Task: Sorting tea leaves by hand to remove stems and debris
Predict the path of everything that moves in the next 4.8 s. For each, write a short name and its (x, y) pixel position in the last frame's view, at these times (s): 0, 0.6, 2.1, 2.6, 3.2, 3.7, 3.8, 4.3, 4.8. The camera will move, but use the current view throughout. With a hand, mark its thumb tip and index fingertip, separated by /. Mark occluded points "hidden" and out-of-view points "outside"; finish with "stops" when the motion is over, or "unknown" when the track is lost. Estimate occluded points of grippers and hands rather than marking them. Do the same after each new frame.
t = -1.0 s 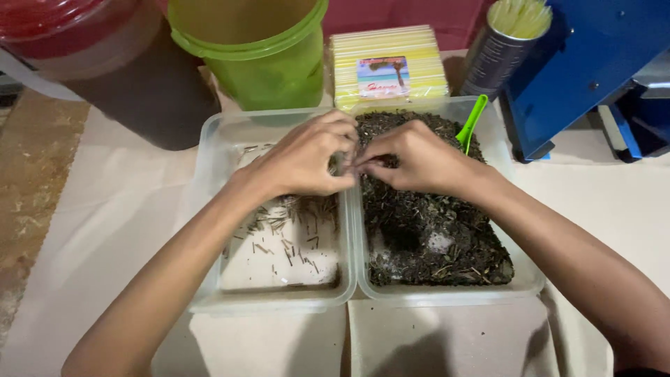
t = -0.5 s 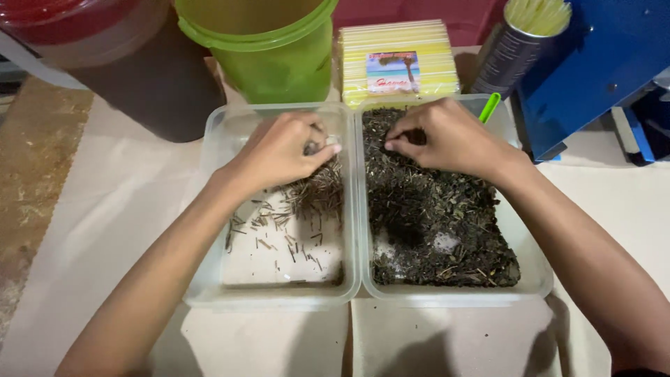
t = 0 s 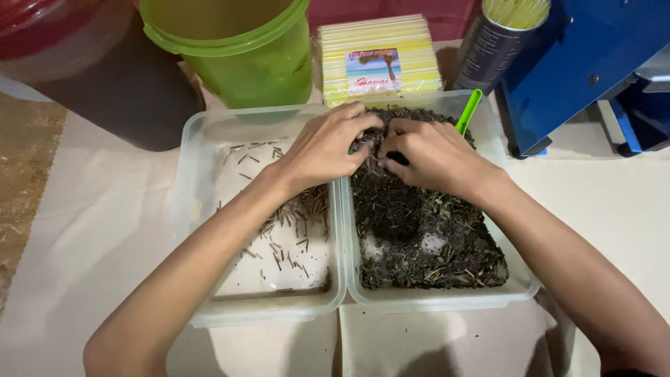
small pinch of tea stems and leaf bits: hidden (383, 137) (365, 141) (376, 139) (379, 131) (386, 132) (386, 131) (386, 135) (385, 139)
left hand: (365, 148)/(382, 125) (380, 142)/(388, 132) (374, 125)/(374, 120) (373, 127)/(370, 120) (377, 128)/(381, 110) (384, 140)/(387, 120) (384, 141)/(388, 123) (381, 148)/(384, 138) (382, 146)/(385, 140)
right hand: (386, 160)/(385, 154) (396, 142)/(392, 133) (389, 150)/(382, 147) (392, 157)/(389, 154) (398, 124)/(395, 115) (394, 133)/(390, 128) (394, 133)/(392, 129) (401, 130)/(398, 126) (456, 171)/(471, 168)

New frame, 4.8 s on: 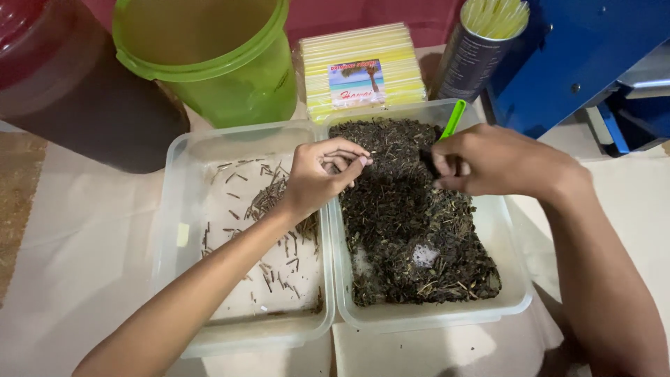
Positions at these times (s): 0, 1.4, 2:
right hand: (443, 187)/(458, 184) (384, 166)/(377, 160) (388, 165)/(380, 160)

